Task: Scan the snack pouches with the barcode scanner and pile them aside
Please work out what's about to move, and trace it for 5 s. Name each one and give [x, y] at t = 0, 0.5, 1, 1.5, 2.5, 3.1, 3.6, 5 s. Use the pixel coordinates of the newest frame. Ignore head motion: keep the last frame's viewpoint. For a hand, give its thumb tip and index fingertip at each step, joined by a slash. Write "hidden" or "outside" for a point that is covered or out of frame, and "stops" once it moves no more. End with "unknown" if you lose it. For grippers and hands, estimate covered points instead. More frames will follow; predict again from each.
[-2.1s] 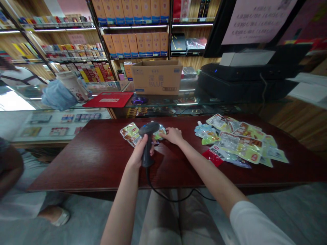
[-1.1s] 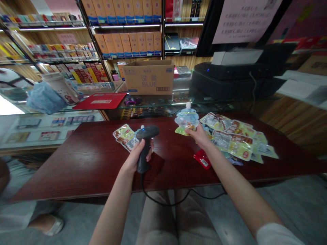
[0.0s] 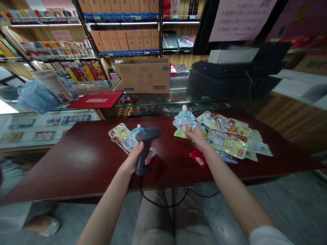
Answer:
black barcode scanner: [145, 146] [140, 144] [131, 143] [121, 146] [123, 148] [131, 152] [135, 156] hidden
blue and green spouted pouch: [184, 122] [189, 129] [182, 132] [185, 142] [185, 142] [185, 142] [185, 142] hidden
blue and purple spouted pouch: [134, 136] [134, 136] [134, 136] [134, 136] [147, 143] [167, 139] [170, 137] [193, 137]
left hand: [142, 142]/[153, 144] [138, 139]/[148, 141] [128, 138]/[139, 141] [116, 139]/[129, 142] [119, 139]/[131, 144] [129, 145]/[141, 148] [132, 149]/[144, 154] unknown
right hand: [183, 130]/[186, 122] [191, 129]/[195, 125] [192, 131]/[192, 126] [148, 137]/[152, 128] [157, 140]/[162, 126] [171, 136]/[179, 125] [173, 135]/[181, 123] [192, 135]/[199, 127]

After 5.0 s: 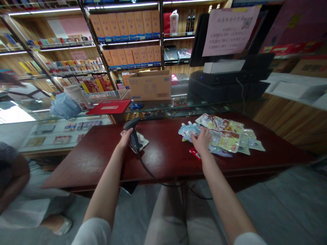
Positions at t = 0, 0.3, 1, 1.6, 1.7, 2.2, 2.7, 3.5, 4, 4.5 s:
black barcode scanner: hidden hidden [137, 138] [131, 147] [129, 147] [132, 149] [149, 149] [157, 154] [150, 149] [149, 146]
yellow-green snack packet: hidden hidden [154, 146] [152, 147] [152, 148] [164, 140] [181, 127] [180, 127] [193, 124] [197, 129]
right hand: [192, 134]/[198, 127] [192, 134]/[197, 127] [190, 133]/[192, 128] [159, 151]/[164, 148] [159, 151]/[163, 148] [170, 146]/[173, 141] [183, 137]/[187, 130] [183, 137]/[187, 130] [197, 132]/[201, 122] [201, 132]/[202, 129]

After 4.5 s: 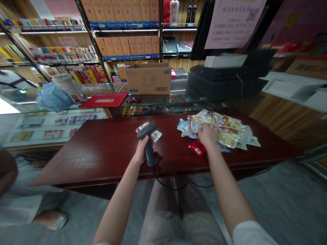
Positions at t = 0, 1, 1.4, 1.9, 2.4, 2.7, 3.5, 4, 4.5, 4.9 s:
black barcode scanner: [148, 142] [142, 138] [146, 139] [156, 139] [158, 143] [158, 142] [156, 142] [156, 142] [158, 141] [159, 138]
yellow-green snack packet: [147, 129] [156, 129] [173, 116] [190, 111] [188, 113] [188, 113] [204, 120] stops
left hand: [148, 135]/[152, 143] [140, 129]/[146, 137] [145, 132]/[151, 137] [156, 133]/[161, 139] [160, 137]/[161, 145] [158, 137]/[162, 141] [157, 137]/[161, 143] [157, 137]/[161, 142] [157, 138]/[161, 142] [161, 135]/[160, 133]
right hand: [201, 128]/[201, 125] [159, 135]/[161, 129] [174, 123]/[179, 119] [186, 124]/[193, 117] [186, 125]/[191, 118] [186, 125]/[191, 118] [205, 120]/[214, 118] [205, 121]/[208, 118] [186, 125]/[186, 126] [182, 127]/[182, 127]

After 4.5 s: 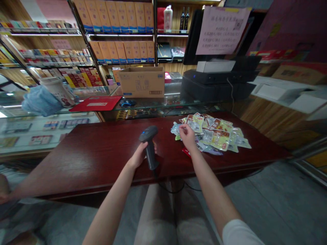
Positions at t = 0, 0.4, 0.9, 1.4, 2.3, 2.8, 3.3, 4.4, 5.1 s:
black barcode scanner: [150, 145] [152, 142] [164, 128] [171, 131] [217, 132] [212, 127] [210, 128] [200, 130] [197, 133]
yellow-green snack packet: [195, 123] [195, 123] [195, 123] [195, 123] [195, 123] [195, 123] [191, 124] [168, 111] [162, 117]
left hand: [148, 142]/[154, 147] [154, 139]/[153, 137] [167, 125]/[160, 128] [155, 123]/[160, 131] [183, 131]/[178, 129] [191, 128]/[183, 123] [185, 129]/[181, 125] [169, 116]/[166, 112] [163, 120]/[161, 116]
right hand: [179, 129]/[179, 129] [175, 130]/[175, 130] [169, 140]/[169, 133] [176, 141]/[173, 135] [217, 131]/[211, 134] [214, 124]/[207, 133] [215, 126]/[207, 132] [200, 128]/[197, 133] [193, 133]/[194, 139]

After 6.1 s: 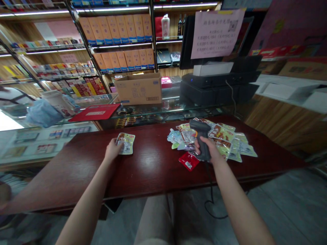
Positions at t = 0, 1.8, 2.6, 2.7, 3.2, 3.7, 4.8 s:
black barcode scanner: [202, 137] [202, 131] [188, 134] [186, 133] [181, 138] stops
yellow-green snack packet: hidden [177, 136] [170, 134] [159, 129] [145, 125] [146, 126] [123, 144]
yellow-green snack packet: [126, 144] [108, 146] stops
left hand: [122, 144]/[119, 140] [171, 141]/[168, 136] [165, 133]/[162, 133] [156, 130]/[154, 130] [145, 127]/[143, 124] [146, 127]/[145, 124] [119, 143]/[116, 140]
right hand: [200, 137]/[198, 140] [198, 129]/[197, 132] [184, 132]/[185, 135] [181, 132]/[183, 135] [176, 139]/[179, 141] [175, 140]/[180, 143] [178, 138]/[178, 139]

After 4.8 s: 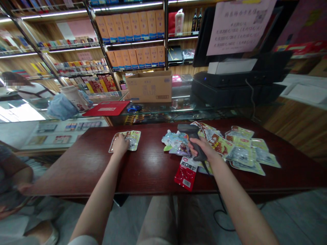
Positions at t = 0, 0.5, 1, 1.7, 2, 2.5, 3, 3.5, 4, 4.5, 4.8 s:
blue and purple spouted pouch: [179, 144] [179, 144] [182, 141] [166, 127] [162, 126] [164, 125] [164, 125] [156, 129] [141, 134] [141, 133] [137, 135]
left hand: [127, 139]/[125, 137] [163, 138]/[162, 138] [179, 143]/[172, 138] [165, 128]/[162, 126] [167, 131]/[162, 127] [168, 133]/[164, 126] [168, 133]/[164, 126] [155, 132]/[152, 126] [138, 136]/[131, 131] [147, 136]/[147, 134] [151, 133]/[149, 132]
right hand: [189, 139]/[189, 140] [189, 139]/[189, 140] [192, 138]/[192, 138] [193, 137]/[192, 138] [192, 138]/[192, 139] [190, 139]/[194, 143] stops

